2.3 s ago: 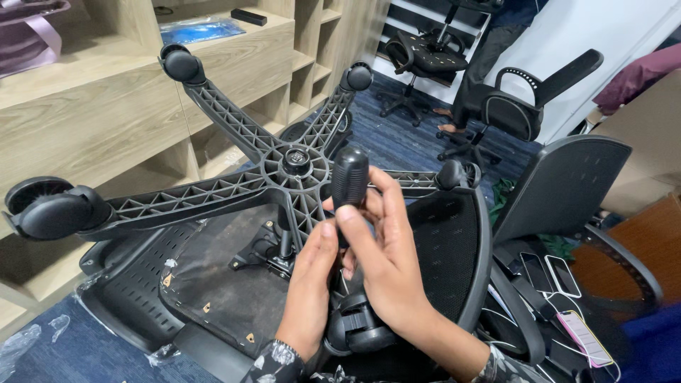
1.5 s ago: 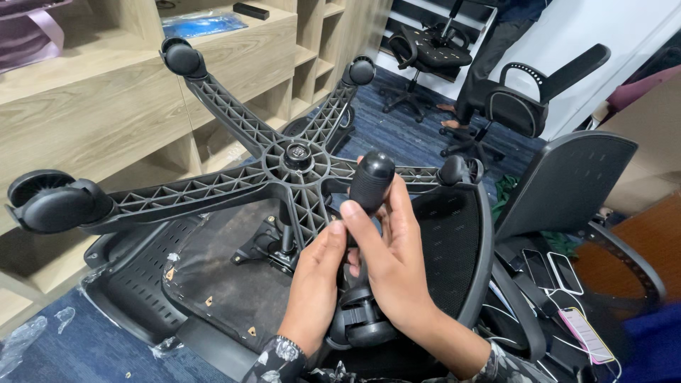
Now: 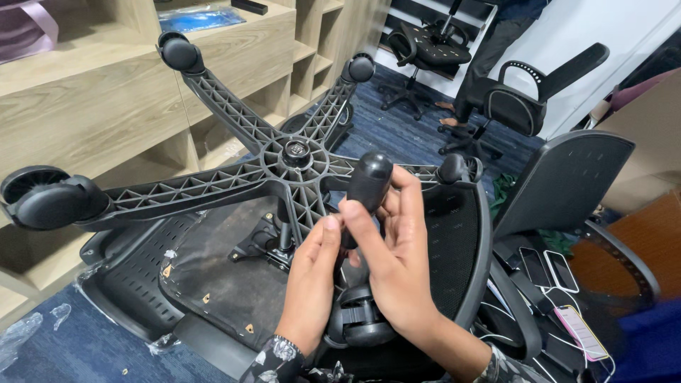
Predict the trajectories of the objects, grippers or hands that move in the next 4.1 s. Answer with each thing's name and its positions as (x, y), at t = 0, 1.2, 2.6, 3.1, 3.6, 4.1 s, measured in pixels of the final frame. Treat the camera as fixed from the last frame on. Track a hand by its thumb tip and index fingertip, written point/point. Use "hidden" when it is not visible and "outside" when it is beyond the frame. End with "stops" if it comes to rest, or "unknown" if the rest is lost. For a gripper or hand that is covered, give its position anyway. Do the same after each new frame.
black-handled screwdriver: (364, 200) (369, 197) (370, 206) (376, 207) (357, 201) (359, 191)
left hand: (333, 222)/(361, 224) (345, 225)/(363, 218) (338, 223)/(370, 229) (360, 235)/(374, 227) (362, 241)/(368, 223) (346, 228)/(358, 213)
right hand: (354, 210)/(373, 171) (371, 213)/(361, 169) (378, 213)/(363, 164) (364, 223)/(372, 174) (354, 214)/(368, 169) (360, 213)/(369, 175)

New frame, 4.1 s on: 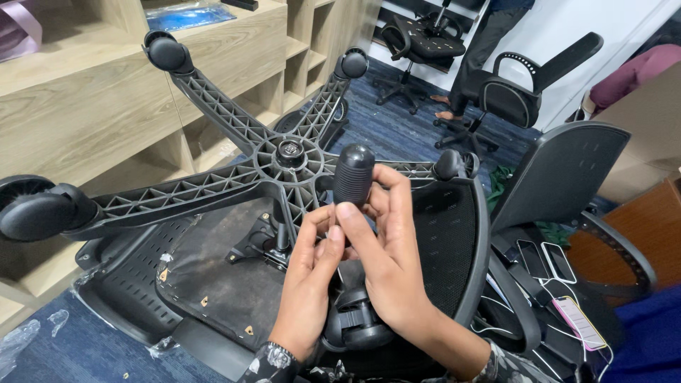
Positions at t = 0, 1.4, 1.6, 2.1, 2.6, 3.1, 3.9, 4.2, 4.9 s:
black-handled screwdriver: (350, 191) (352, 189) (365, 196) (359, 203) (347, 200) (351, 195) (349, 207) (352, 207) (356, 207)
left hand: (337, 229)/(350, 213) (326, 229)/(346, 219) (338, 226)/(353, 222) (352, 239)/(354, 229) (343, 240)/(347, 219) (342, 240)/(348, 217) (349, 242)/(350, 217) (324, 228)/(354, 231) (357, 248)/(350, 219)
right hand: (350, 214)/(359, 174) (336, 212)/(346, 183) (342, 208)/(351, 172) (337, 211)/(358, 174) (330, 215)/(346, 177) (347, 215)/(350, 174) (335, 220)/(349, 178) (364, 215)/(352, 168) (349, 213)/(357, 175)

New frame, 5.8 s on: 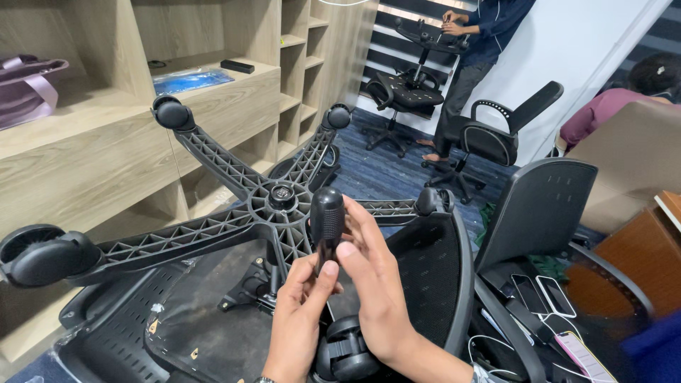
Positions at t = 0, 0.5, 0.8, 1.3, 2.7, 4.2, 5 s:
black-handled screwdriver: (327, 234) (335, 241) (346, 239) (336, 234) (342, 230) (332, 244) (306, 240)
left hand: (333, 269)/(339, 253) (353, 284)/(332, 265) (346, 277)/(344, 264) (335, 272)/(344, 258) (322, 260)/(343, 248) (306, 259)/(337, 255) (290, 261)/(323, 256)
right hand: (346, 249)/(340, 201) (317, 258)/(337, 223) (341, 250)/(341, 203) (340, 251)/(344, 205) (350, 235)/(341, 198) (317, 256)/(324, 207) (302, 251)/(295, 222)

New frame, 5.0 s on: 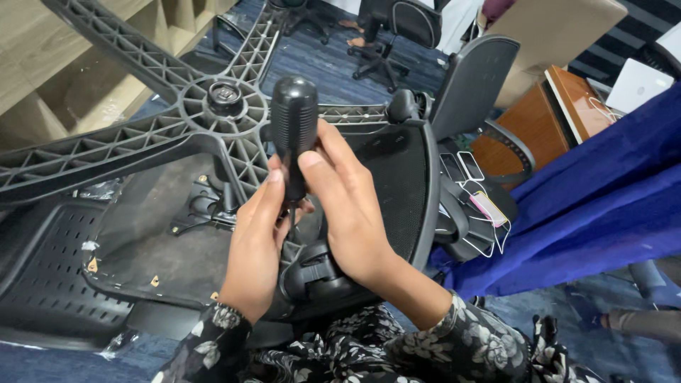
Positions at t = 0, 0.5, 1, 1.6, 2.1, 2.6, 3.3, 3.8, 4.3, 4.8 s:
black-handled screwdriver: (294, 144) (303, 151) (305, 158) (256, 151) (251, 151) (238, 140) (232, 150) (225, 137) (217, 147) (249, 149)
left hand: (274, 174)/(305, 164) (274, 177)/(310, 175) (271, 189)/(292, 166) (238, 182)/(263, 169) (225, 177)/(271, 176) (223, 175)/(271, 185) (205, 179)/(257, 193) (215, 187)/(266, 179) (205, 186)/(236, 158) (219, 170)/(272, 204)
right hand: (306, 154)/(282, 120) (311, 178)/(300, 110) (268, 167)/(283, 129) (239, 167)/(259, 117) (251, 170)/(243, 110) (261, 155)/(245, 95) (234, 166)/(210, 109) (212, 159)/(222, 101) (194, 176)/(215, 105) (236, 160)/(223, 74)

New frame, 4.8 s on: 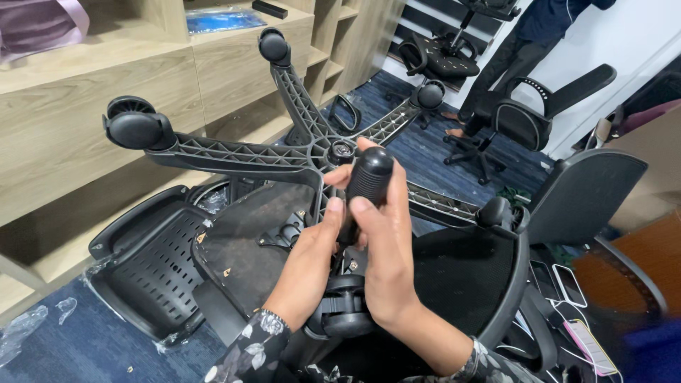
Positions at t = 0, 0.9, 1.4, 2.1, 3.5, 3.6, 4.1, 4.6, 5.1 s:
black-handled screwdriver: (364, 196) (367, 181) (366, 177) (365, 173) (384, 195) (388, 187) (370, 192) (374, 206) (353, 212)
left hand: (334, 207)/(362, 244) (352, 208)/(370, 231) (352, 209)/(369, 230) (349, 207)/(369, 226) (363, 220)/(363, 202) (381, 237)/(365, 203) (363, 221)/(366, 199) (363, 237)/(363, 198) (366, 228)/(338, 186)
right hand: (362, 201)/(367, 142) (505, 92)/(486, 94) (514, 99)/(506, 92) (438, 119)/(433, 100) (378, 185)/(382, 152) (374, 177)/(388, 151) (385, 189)/(371, 151) (375, 200)/(351, 165) (347, 205)/(337, 160)

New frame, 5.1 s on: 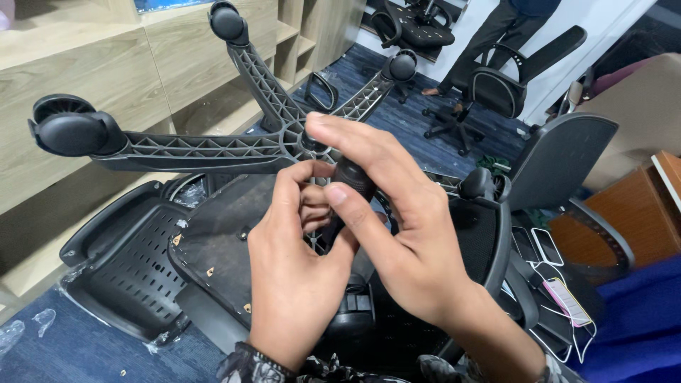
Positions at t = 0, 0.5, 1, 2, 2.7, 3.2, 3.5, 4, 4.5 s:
black-handled screwdriver: (345, 197) (334, 187) (362, 173) (403, 185) (406, 176) (408, 196) (404, 194) (400, 187) (396, 189)
left hand: (359, 213)/(326, 170) (347, 213)/(332, 179) (348, 192)/(353, 175) (415, 218)/(380, 182) (389, 192)/(384, 168) (422, 248)/(382, 195) (380, 237)/(375, 209) (387, 250)/(369, 214) (388, 253)/(365, 220)
right hand: (338, 191)/(324, 141) (355, 183)/(328, 132) (365, 174)/(358, 119) (432, 173)/(408, 144) (432, 163)/(410, 135) (411, 178)/(424, 162) (439, 191)/(413, 158) (432, 195)/(414, 142) (395, 156)/(423, 150)

